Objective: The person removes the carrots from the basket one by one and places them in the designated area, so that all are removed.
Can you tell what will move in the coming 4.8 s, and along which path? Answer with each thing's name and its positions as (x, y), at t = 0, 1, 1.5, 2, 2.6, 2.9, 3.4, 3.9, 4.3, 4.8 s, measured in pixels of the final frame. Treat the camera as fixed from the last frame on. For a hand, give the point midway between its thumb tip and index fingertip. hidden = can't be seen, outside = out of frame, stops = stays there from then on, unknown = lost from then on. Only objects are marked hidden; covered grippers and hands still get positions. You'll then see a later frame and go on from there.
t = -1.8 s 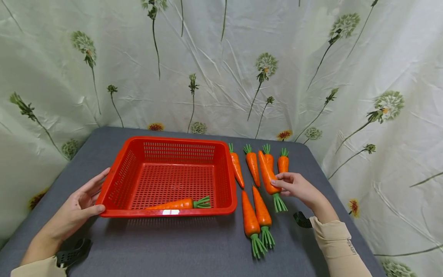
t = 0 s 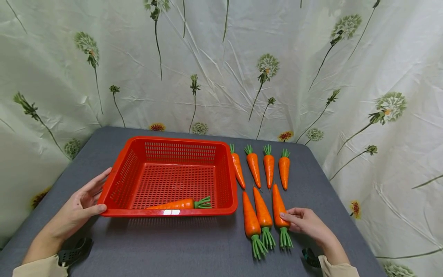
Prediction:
orange toy carrot with green top: (280, 210) (278, 212) (279, 211) (278, 211) (278, 211) (270, 199) stops
right hand: (281, 218) (280, 220) (279, 218) (281, 217) (284, 211) (283, 203) (273, 187) (258, 180) (247, 176) (230, 173)

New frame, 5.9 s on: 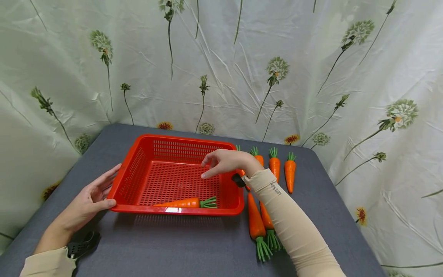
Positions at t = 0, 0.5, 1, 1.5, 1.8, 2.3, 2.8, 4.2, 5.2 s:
orange toy carrot with green top: (186, 203) (186, 203) (186, 203) (186, 203) (184, 203) (184, 203) (181, 202) (188, 180) (204, 164)
right hand: (200, 173) (189, 181) (182, 191) (183, 200) (184, 203) (186, 206) (185, 204) (191, 184) (206, 169)

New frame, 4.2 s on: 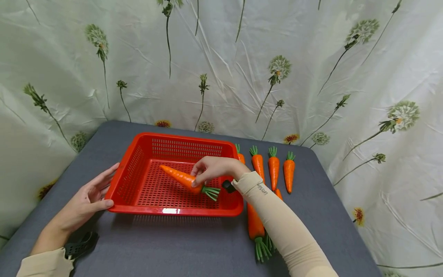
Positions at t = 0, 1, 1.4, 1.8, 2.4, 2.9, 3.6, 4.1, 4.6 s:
orange toy carrot with green top: (188, 180) (204, 164) (215, 160) (229, 159) (249, 158) (262, 166) (286, 176) (294, 184) (299, 192)
right hand: (191, 184) (206, 170) (216, 164) (230, 164) (253, 165) (265, 172) (289, 184) (297, 193) (302, 201)

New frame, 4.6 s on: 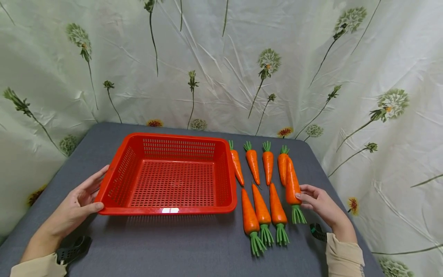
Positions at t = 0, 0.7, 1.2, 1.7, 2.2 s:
orange toy carrot with green top: (293, 186) (296, 205) (295, 212) stops
right hand: (296, 194) (298, 213) (297, 220) stops

